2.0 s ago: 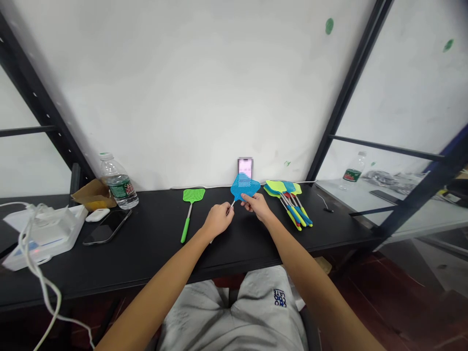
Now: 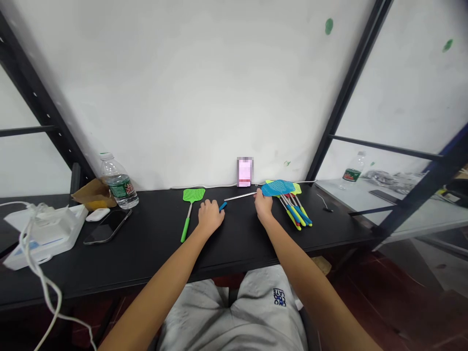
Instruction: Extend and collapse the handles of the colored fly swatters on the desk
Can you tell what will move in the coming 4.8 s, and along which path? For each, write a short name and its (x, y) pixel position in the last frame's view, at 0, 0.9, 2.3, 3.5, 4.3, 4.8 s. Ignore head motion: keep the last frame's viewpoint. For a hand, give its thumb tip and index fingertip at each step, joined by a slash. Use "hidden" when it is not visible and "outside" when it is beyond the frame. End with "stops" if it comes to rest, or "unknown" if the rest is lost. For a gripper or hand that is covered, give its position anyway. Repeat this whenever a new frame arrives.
blue fly swatter: (256, 193) (257, 194) (256, 193) (250, 194) (244, 199) (244, 200)
left hand: (221, 210)/(216, 207) (219, 207)/(219, 206) (236, 209)/(235, 215) (237, 209)/(234, 213) (240, 210)/(228, 221) (242, 209)/(233, 222)

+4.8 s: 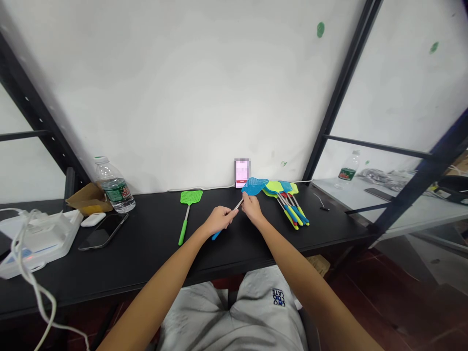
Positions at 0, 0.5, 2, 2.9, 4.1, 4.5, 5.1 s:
blue fly swatter: (241, 201) (235, 204) (193, 201) (190, 200) (192, 200) (192, 200) (190, 209)
yellow fly swatter head: (274, 186) (274, 186) (269, 187) (264, 187) (232, 198) (230, 205) (231, 217)
yellow fly swatter handle grip: (297, 218) (297, 218) hidden hidden hidden hidden (241, 198)
left hand: (239, 210)/(230, 223) (236, 210)/(230, 218) (192, 210)/(186, 206) (191, 210)/(190, 206) (193, 210)/(190, 206) (197, 207)/(189, 204) (222, 211)/(218, 202)

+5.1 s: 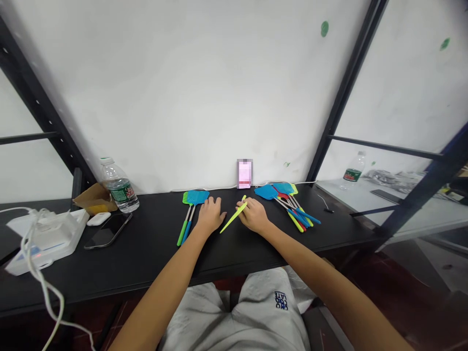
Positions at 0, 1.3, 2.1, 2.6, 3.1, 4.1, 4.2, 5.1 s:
yellow fly swatter head: (233, 218) (275, 190) (248, 195) (243, 199) (240, 199) (248, 201) (248, 200) (250, 203)
yellow fly swatter handle grip: (244, 199) (231, 210) (211, 245) (207, 252) stops
telescopic metal swatter rod: hidden (245, 203) (236, 210) (225, 224) (224, 225) (224, 229) stops
left hand: (224, 212)/(220, 203) (236, 215)/(234, 207) (240, 213)/(233, 220) (237, 213)/(233, 221) (235, 211)/(229, 219) (240, 216)/(233, 223) (238, 215)/(232, 222) (241, 218)/(234, 225)
right hand: (238, 209)/(236, 206) (256, 195)/(253, 206) (241, 197)/(244, 206) unknown

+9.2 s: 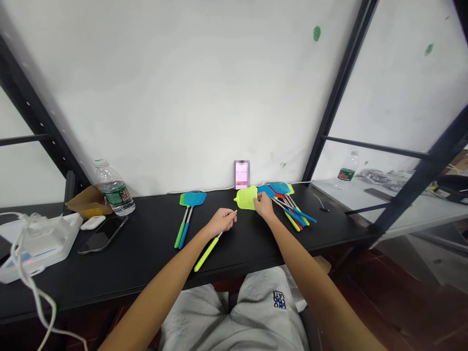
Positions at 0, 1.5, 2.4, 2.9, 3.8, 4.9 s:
yellow fly swatter handle grip: (206, 253) (225, 241) (233, 211) (220, 208) stops
telescopic metal swatter rod: (225, 227) (219, 208) (251, 197) (258, 198) (241, 202) hidden
left hand: (239, 212)/(235, 222) (222, 199)/(222, 204) (235, 212)/(233, 218) (224, 209)/(222, 212) (220, 213)/(218, 214) (221, 212)/(219, 213)
right hand: (255, 199)/(256, 198) (223, 224)/(224, 225) (245, 193)/(244, 203) (255, 192)/(256, 198) (255, 197)/(254, 198) unknown

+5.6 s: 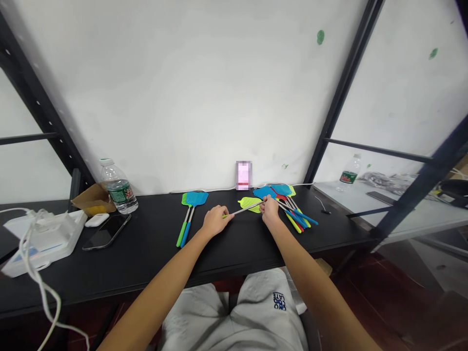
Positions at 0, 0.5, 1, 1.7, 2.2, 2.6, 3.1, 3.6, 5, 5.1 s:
yellow fly swatter head: (250, 204) (250, 204) (248, 203) (247, 202) (242, 199) (252, 193) (257, 192) (256, 192) (262, 185) (261, 185)
telescopic metal swatter rod: (246, 209) (239, 207) (236, 198) (231, 198) (231, 198) (231, 197) (234, 200) (234, 200) (240, 202) (240, 202)
left hand: (233, 214)/(227, 217) (231, 211)/(226, 215) (227, 207)/(224, 212) (225, 208)/(223, 209) (225, 208)/(222, 210) (224, 207)/(223, 211) (224, 209)/(224, 213) (225, 210)/(224, 213) (231, 212)/(232, 217) (231, 212)/(232, 217)
right hand: (267, 193)/(266, 199) (252, 193)/(252, 201) (255, 200)/(257, 199) (246, 208)/(252, 206) (247, 206)/(245, 204) (255, 192)/(254, 194) (263, 189)/(262, 189) (263, 189)/(261, 189) (252, 190)/(252, 194) (251, 191)/(251, 195)

